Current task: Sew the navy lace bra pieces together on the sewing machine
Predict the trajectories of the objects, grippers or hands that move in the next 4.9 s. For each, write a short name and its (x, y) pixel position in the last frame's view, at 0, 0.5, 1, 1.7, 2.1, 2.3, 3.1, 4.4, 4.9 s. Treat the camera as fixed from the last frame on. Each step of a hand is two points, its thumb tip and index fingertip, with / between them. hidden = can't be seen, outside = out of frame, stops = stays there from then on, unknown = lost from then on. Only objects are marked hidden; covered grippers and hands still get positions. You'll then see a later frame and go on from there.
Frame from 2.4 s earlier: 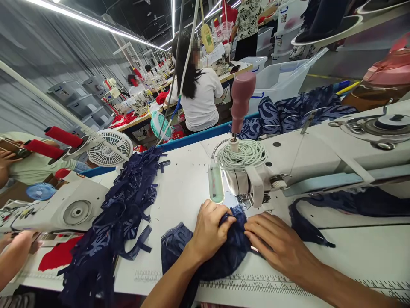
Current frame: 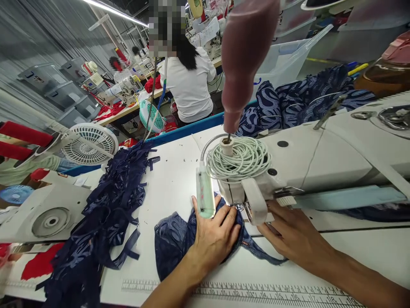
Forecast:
navy lace bra piece: (202, 235) (203, 235) (201, 231) (203, 231) (205, 229) (204, 229) (202, 224) (206, 216) (206, 222)
left hand: (238, 224)/(238, 208) (238, 226)/(238, 210) (235, 223)/(237, 208) (231, 231)/(233, 227) (240, 236)/(243, 230) (242, 239)/(245, 228) (230, 222)/(238, 215) (215, 226)/(226, 227) (226, 217)/(227, 217)
right hand: (266, 217)/(260, 225) (272, 207)/(256, 202) unknown

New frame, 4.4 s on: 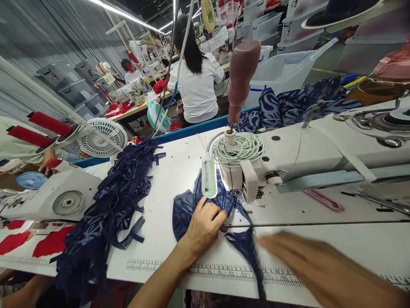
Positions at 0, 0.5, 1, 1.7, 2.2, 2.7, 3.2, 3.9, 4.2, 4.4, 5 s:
navy lace bra piece: (208, 205) (207, 210) (210, 209) (210, 212) (216, 214) (215, 214) (213, 214) (214, 213) stops
left hand: (216, 213)/(225, 215) (226, 207)/(227, 208) (229, 210)/(238, 210) (227, 206)/(236, 200) (233, 216)/(240, 214) (234, 218)/(240, 211) (232, 217)/(241, 208) (223, 208)/(230, 209) (233, 206)/(235, 205) (233, 208)/(233, 208) (241, 215)/(238, 203)

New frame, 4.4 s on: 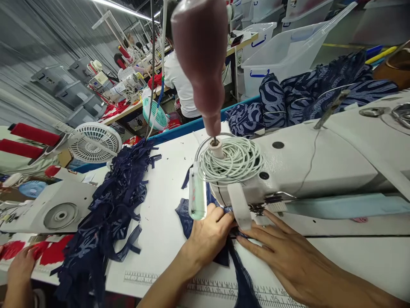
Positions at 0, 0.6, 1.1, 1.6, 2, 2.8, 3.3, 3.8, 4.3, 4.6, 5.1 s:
navy lace bra piece: (208, 222) (208, 222) (197, 213) (200, 215) (195, 212) (192, 207) (187, 208) (187, 222) (186, 218) (186, 215) (186, 213)
left hand: (231, 218)/(232, 218) (240, 226)/(236, 212) (207, 216)/(203, 200) (226, 228)/(232, 222) (225, 220)/(235, 217) (227, 218)/(234, 210) (225, 224)/(224, 222) (233, 213)/(228, 206) (227, 215)/(233, 213) (222, 217)/(234, 213) (221, 217)/(234, 213)
right hand: (264, 254)/(238, 242) (262, 245)/(241, 236) (257, 247)/(233, 233) (264, 247)/(240, 237) (250, 238)/(242, 233) (251, 229)/(244, 225) (244, 211)/(231, 208) (249, 209)/(240, 209) (248, 226)/(240, 221) (250, 231)/(238, 221) (252, 232)/(234, 220)

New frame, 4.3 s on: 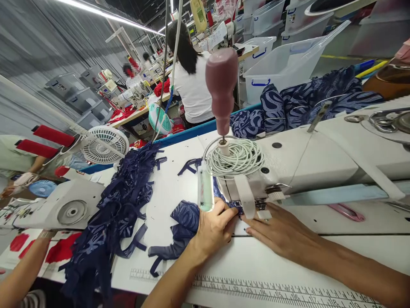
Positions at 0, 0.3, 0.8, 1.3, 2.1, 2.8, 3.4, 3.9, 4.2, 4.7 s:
left hand: (232, 214)/(237, 211) (227, 216)/(238, 212) (225, 216)/(238, 212) (228, 207)/(231, 208) (227, 206)/(231, 209) (227, 205)/(232, 209) (227, 206)/(234, 208) (230, 207)/(234, 209) stops
right hand: (252, 224)/(244, 219) (254, 229)/(242, 220) (256, 230)/(238, 219) (250, 224)/(237, 215) (251, 224)/(237, 214) (246, 225)/(232, 213) (249, 221)/(236, 213) unknown

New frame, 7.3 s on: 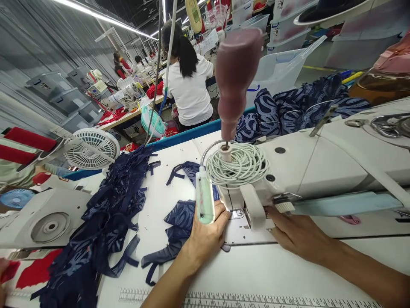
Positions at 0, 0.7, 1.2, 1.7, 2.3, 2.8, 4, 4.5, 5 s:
navy lace bra piece: (187, 214) (186, 215) (185, 214) (184, 238) (196, 247) (186, 273) outside outside (175, 287)
pink-handled thread snips: (347, 219) (347, 219) hidden hidden (254, 247) (287, 246) stops
left hand: (219, 220)/(232, 217) (221, 215)/(230, 214) (217, 213)/(218, 210) (207, 234)/(206, 243) (218, 248)/(217, 256) (189, 257)/(192, 254) (172, 299)/(176, 305) (176, 299)/(175, 301) (175, 276)/(181, 277)
right hand: (272, 217)/(259, 216) (265, 216)/(262, 221) (304, 206)/(299, 206) unknown

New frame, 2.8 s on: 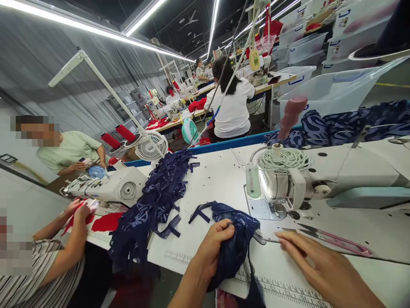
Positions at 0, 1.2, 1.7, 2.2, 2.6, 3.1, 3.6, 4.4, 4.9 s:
navy lace bra piece: (232, 240) (223, 248) (231, 259) (227, 240) (233, 245) (236, 251) (237, 255) (235, 259) (237, 260)
left hand: (237, 227)/(235, 231) (226, 244)/(228, 250) (228, 246)/(229, 245) (227, 233)/(232, 234) (230, 232)/(235, 235) (235, 233)/(239, 235) (237, 236)/(242, 238) (233, 231)/(234, 234) (232, 233)/(233, 235)
right hand: (287, 240)/(277, 237) (255, 245)/(235, 232) (244, 249)/(248, 260) unknown

